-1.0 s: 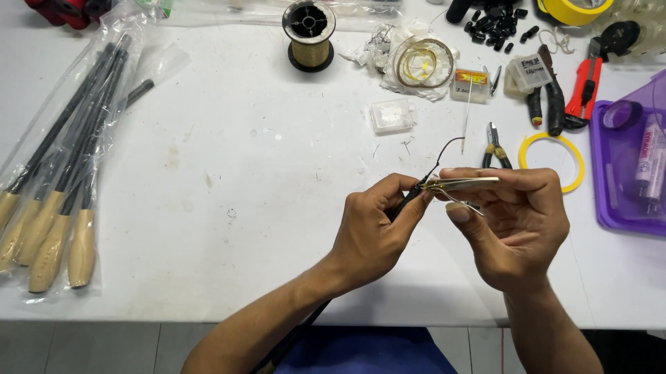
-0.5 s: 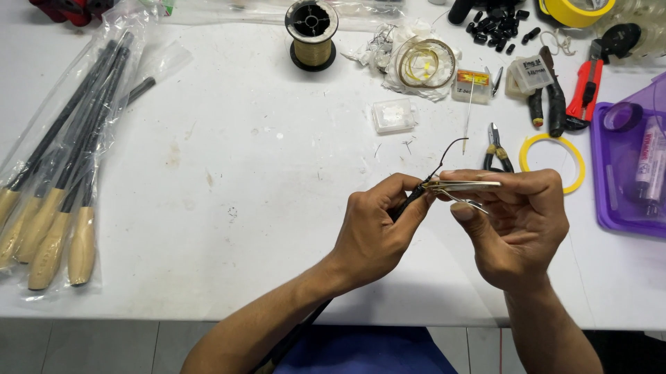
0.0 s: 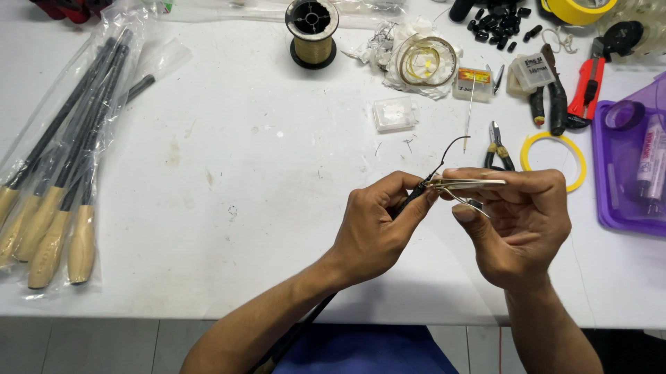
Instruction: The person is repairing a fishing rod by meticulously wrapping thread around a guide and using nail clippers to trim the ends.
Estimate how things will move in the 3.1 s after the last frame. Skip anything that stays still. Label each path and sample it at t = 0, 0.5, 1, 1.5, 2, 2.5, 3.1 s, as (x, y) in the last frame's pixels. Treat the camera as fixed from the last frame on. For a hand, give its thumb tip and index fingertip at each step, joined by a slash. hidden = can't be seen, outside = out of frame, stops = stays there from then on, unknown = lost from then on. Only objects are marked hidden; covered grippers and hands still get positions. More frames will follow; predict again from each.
black fishing rod: (403, 205) (401, 205) (399, 204) (400, 204) (398, 204) (398, 205) (377, 191)
silver nail clippers: (463, 188) (458, 192) (451, 197) (449, 198) (447, 200) (446, 201) (435, 181)
left hand: (434, 194)/(433, 202) (430, 193)/(433, 199) (426, 194)/(431, 198) (425, 193)/(431, 197) (424, 192)/(432, 195) (422, 193)/(430, 196) (403, 180)/(401, 192)
right hand: (460, 212)/(504, 188) (455, 219)/(500, 192) (447, 221)/(488, 196) (444, 220)/(483, 196) (443, 222)/(482, 198) (442, 222)/(479, 201) (426, 194)/(435, 175)

